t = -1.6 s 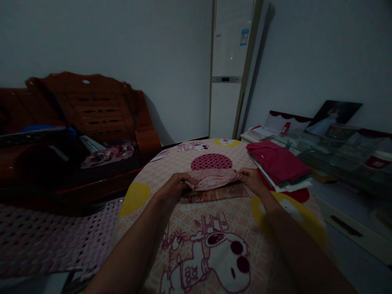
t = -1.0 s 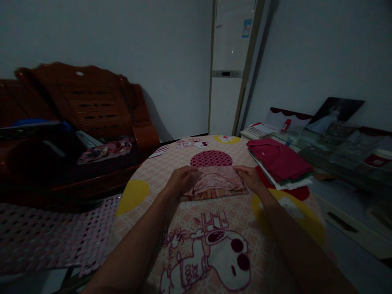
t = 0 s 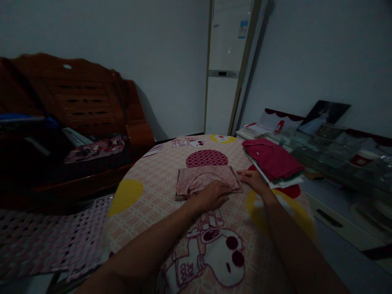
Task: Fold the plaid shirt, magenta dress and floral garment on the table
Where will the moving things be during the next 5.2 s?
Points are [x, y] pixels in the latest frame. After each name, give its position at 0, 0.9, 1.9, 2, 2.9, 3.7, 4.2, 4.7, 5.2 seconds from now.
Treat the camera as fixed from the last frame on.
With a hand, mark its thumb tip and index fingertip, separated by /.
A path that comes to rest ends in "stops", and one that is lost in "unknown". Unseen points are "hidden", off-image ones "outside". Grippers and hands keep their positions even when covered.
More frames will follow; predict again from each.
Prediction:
left hand: [229, 199]/[236, 194] [229, 203]/[236, 192] [194, 173]/[197, 170] [183, 172]/[185, 171] [184, 183]/[185, 172] [190, 190]/[194, 183] [192, 190]/[194, 182] [202, 183]/[203, 172] [200, 184]/[201, 172]
right hand: [239, 178]/[240, 180] [239, 184]/[241, 187] [223, 179]/[216, 175] [216, 182]/[208, 178] [196, 206]/[186, 199] [195, 208]/[187, 199] [218, 177]/[209, 170] [220, 179]/[215, 173] [220, 179]/[221, 170]

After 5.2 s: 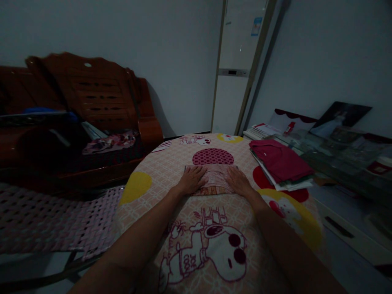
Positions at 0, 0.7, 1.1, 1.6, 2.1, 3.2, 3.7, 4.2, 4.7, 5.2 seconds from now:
left hand: [206, 180]/[207, 169] [220, 181]/[221, 169] [220, 181]/[221, 170] [220, 182]/[221, 170] [219, 181]/[221, 168] [213, 176]/[214, 167] [210, 175]/[211, 177] [210, 174]/[210, 177] [210, 173]/[212, 174] [206, 170]/[206, 172]
right hand: [225, 178]/[227, 169] [230, 176]/[231, 167] [230, 177]/[230, 168] [230, 177]/[230, 168] [230, 177]/[230, 166] [231, 177]/[230, 169] [249, 168]/[249, 160] [280, 159]/[284, 160] [279, 159]/[279, 159] [286, 160]/[287, 162]

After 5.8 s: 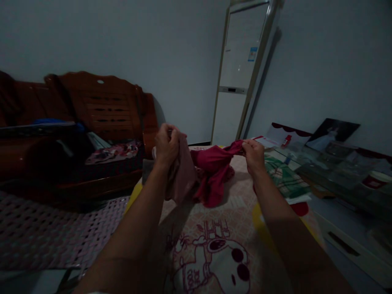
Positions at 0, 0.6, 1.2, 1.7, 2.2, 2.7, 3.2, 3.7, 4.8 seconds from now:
pale pink printed shirt: [179, 171] [169, 188] [162, 200] [153, 187] stops
magenta dress: [214, 169] [211, 182] [185, 177] [184, 177] [172, 165] [168, 169] [162, 168] [166, 168] [166, 168]
green plaid shirt: [284, 177] [284, 177] [284, 177] [284, 177] [284, 177] [280, 175] [280, 175] [279, 175] [227, 173]
right hand: [241, 143]/[238, 146] [225, 172]/[224, 173] [224, 188]/[222, 188] [225, 189]/[223, 188] [227, 188]/[224, 188] [274, 182]/[275, 177] [279, 183]/[277, 180] [282, 183]/[282, 182] [254, 176]/[252, 179]

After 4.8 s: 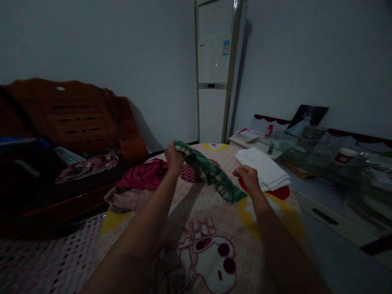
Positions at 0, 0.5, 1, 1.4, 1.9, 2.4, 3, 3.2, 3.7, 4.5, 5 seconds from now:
green plaid shirt: [208, 171] [151, 179] [149, 177] [138, 176] [137, 178] [168, 162] stops
white shirt: [263, 167] [263, 167] [263, 167] [261, 166] [260, 166] [215, 176] [135, 174] [146, 188] [135, 189] [124, 193] [111, 202]
white shirt: hidden hidden hidden hidden hidden [263, 168] [263, 168] [263, 168] [261, 168] [260, 167] [251, 165]
left hand: [179, 149]/[182, 145] [163, 173]/[165, 171] [169, 170]/[169, 169] [160, 167]/[157, 162] [160, 173]/[161, 166] [208, 182]/[214, 173] [114, 141]/[110, 129] [154, 183]/[157, 176] [173, 181]/[174, 179] [160, 162]/[161, 159] [209, 179]/[212, 161]
right hand: [236, 170]/[235, 172] [237, 173]/[237, 175] [239, 173]/[239, 175] [261, 171]/[262, 166] [266, 171]/[265, 170] [225, 179]/[224, 178] [254, 168]/[254, 165] [252, 171]/[252, 168] [265, 173]/[267, 170] [264, 171]/[264, 169] [240, 171]/[240, 174]

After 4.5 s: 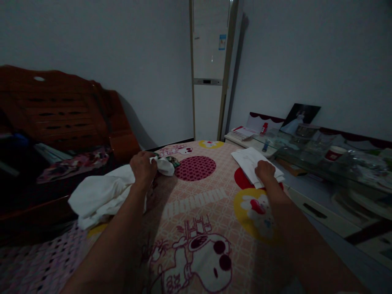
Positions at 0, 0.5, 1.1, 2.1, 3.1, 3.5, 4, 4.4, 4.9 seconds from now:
white shirt: [113, 193] [95, 203] stops
white shirt: [255, 165] [248, 163] [162, 149] [131, 169] [169, 164] stops
white shirt with black lettering: hidden [264, 170] [264, 170] [255, 167] [181, 172] [149, 174] [146, 168] [141, 165] [122, 177]
left hand: [153, 160]/[155, 156] [204, 177]/[208, 159] [169, 159]/[172, 154] [152, 169]/[145, 164] unknown
right hand: [259, 168]/[259, 167] [236, 169]/[236, 171] [236, 172]/[237, 176] [262, 172]/[261, 170] [226, 174]/[226, 178] [225, 178]/[226, 182] [223, 182]/[225, 187] stops

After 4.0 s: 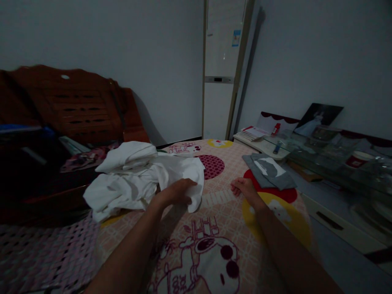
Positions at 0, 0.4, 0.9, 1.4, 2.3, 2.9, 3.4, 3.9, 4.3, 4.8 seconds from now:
white shirt: [165, 157] [165, 157] [165, 157] [165, 157] [165, 157] [175, 156] [170, 160] stops
white shirt with black lettering: [156, 165] [152, 161] [134, 172] [136, 175] [125, 180] [129, 177] stops
gray and white shirt: [269, 171] [269, 171] [269, 171] [269, 171] [269, 171] [269, 171] [268, 170] [220, 193] stops
left hand: [187, 197]/[195, 185] [159, 163]/[163, 156] [129, 156]/[104, 145] [116, 165]/[117, 154] [157, 158]/[154, 152] [171, 158]/[167, 155] [190, 166]/[191, 160] [198, 176]/[200, 172] [202, 180]/[203, 171] [202, 181]/[202, 169]
right hand: [232, 183]/[233, 188] [232, 183]/[233, 188] [231, 183]/[232, 188] [231, 184]/[232, 188] [231, 185]/[232, 189] [245, 178]/[243, 178] [263, 179]/[261, 179] unknown

